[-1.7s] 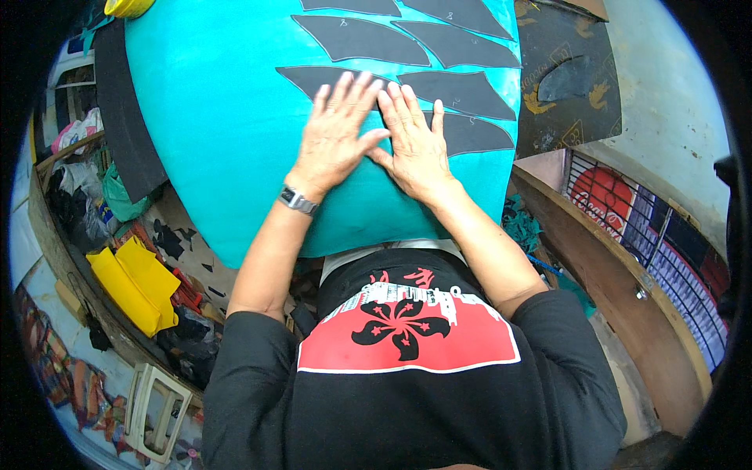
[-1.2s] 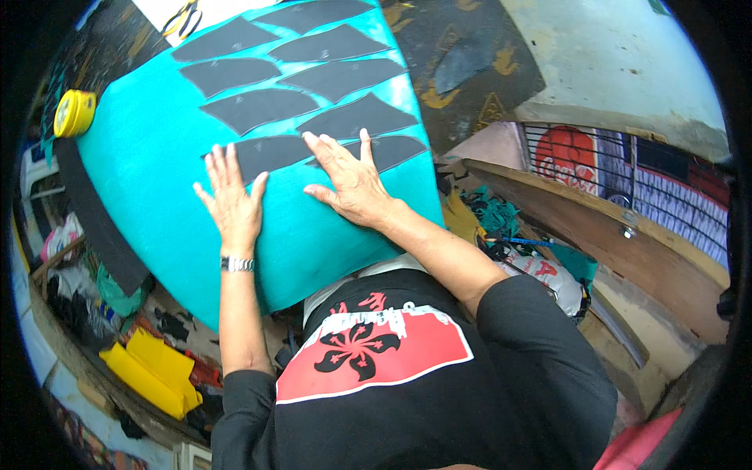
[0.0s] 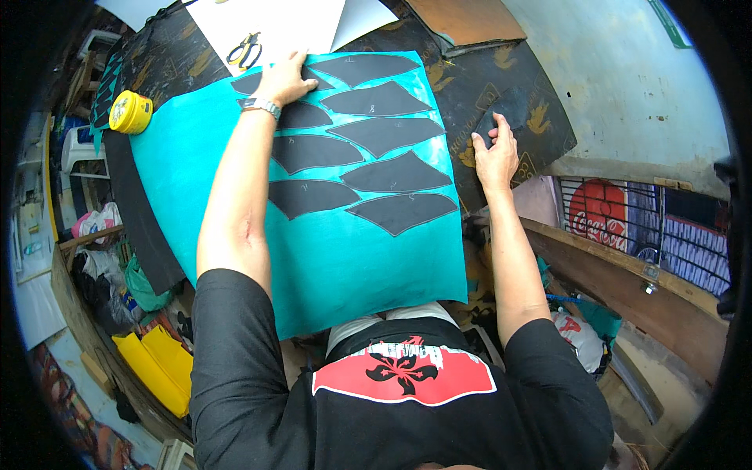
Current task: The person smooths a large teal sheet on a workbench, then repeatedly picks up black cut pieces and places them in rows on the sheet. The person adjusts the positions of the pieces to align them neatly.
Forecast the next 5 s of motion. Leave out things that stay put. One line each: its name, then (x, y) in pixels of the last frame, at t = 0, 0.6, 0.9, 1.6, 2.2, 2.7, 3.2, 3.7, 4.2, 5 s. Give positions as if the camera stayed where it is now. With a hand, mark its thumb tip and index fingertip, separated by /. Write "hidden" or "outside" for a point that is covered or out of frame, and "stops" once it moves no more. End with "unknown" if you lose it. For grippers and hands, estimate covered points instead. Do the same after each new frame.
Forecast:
black cut piece: (505, 115) (493, 125) (492, 122) (570, 170) (403, 236) (409, 219) stops
left hand: (312, 82)/(305, 49) (283, 38)/(275, 24) (444, 149)/(454, 128) (469, 155)/(468, 127) (397, 222)/(394, 201) (384, 222)/(382, 217) (389, 222)/(386, 219) (385, 220)/(383, 219) stops
right hand: (474, 137)/(496, 115) (490, 139)/(507, 116) (492, 138)/(511, 116) (586, 165)/(612, 143) (459, 218)/(449, 170) (444, 219)/(460, 185) (445, 209)/(463, 174) (447, 211)/(468, 176) (450, 212)/(470, 178) (464, 208)/(485, 180)

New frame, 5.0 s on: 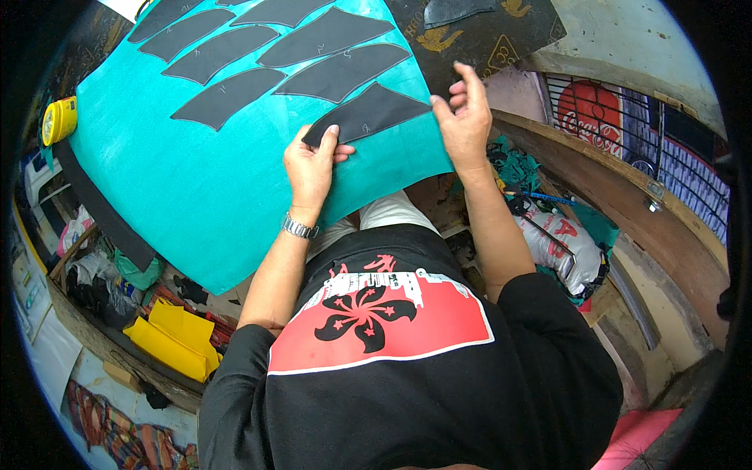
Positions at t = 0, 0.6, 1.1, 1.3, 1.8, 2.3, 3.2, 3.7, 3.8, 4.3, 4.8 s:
black cut piece: (458, 9) (458, 9) (458, 9) (458, 9) (458, 9) (466, 2) outside (617, 9) (656, 36) (400, 139) (339, 165)
left hand: (336, 126)/(336, 130) (327, 130)/(318, 146) (289, 143)/(277, 141) (321, 155)/(307, 120) (329, 153)/(306, 113) (324, 135)/(304, 106) (428, 43)/(440, 14) (442, 26)/(435, 7) (442, 22)/(432, 3) (390, 165)/(387, 144) (339, 187)/(328, 178)
right hand: (434, 100)/(456, 67) (352, 162)/(346, 109) (344, 160)/(347, 104) (321, 180)/(314, 126) (413, 99)/(422, 58) (449, 24)/(442, 12) (445, 10)/(446, 6) (634, 24)/(636, 28) (659, 46)/(661, 49) (431, 134)/(449, 101) (392, 25)/outside

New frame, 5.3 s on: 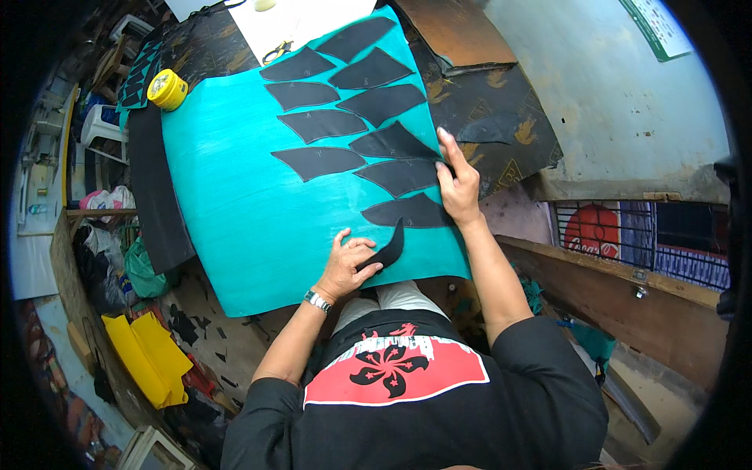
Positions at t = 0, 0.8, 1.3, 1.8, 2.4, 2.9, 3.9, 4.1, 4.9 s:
black cut piece: (388, 248) (391, 218) (403, 217) (429, 193) (406, 193) stops
left hand: (380, 268)/(376, 259) (371, 228)/(373, 220) (374, 234)/(377, 216) (391, 218)/(382, 169) (384, 194)/(375, 180) stops
right hand: (441, 164)/(443, 128) (410, 175)/(418, 147) (420, 219)/(422, 182) (433, 194)/(442, 145) (444, 181)/(465, 152) (448, 179)/(471, 152) (446, 177)/(471, 147) (441, 175)/(457, 144) (385, 229)/(389, 187)

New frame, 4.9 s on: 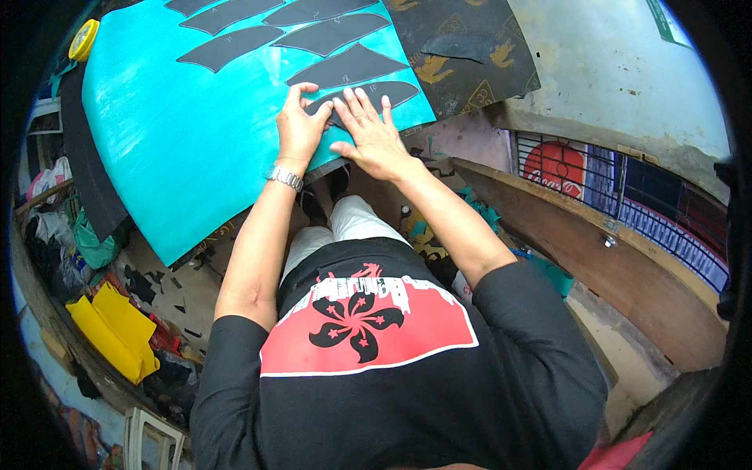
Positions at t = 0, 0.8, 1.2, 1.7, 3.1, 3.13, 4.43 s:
black cut piece: (459, 46) (459, 46) (460, 44) (511, 41) (628, 108) (629, 106) (259, 80)
left hand: (331, 106)/(317, 91) (343, 136)/(339, 107) (416, 78)/(416, 65) (416, 60)/(410, 53) (456, 86)/(449, 66) (459, 88)/(454, 64) (231, 88)/(228, 93)
right hand: (333, 149)/(338, 101) (428, 88)/(431, 72) (452, 62)/(444, 39) (518, 47)/(544, 45) (626, 117)/(657, 136) (619, 112)/(651, 128) (309, 63)/(330, 30)

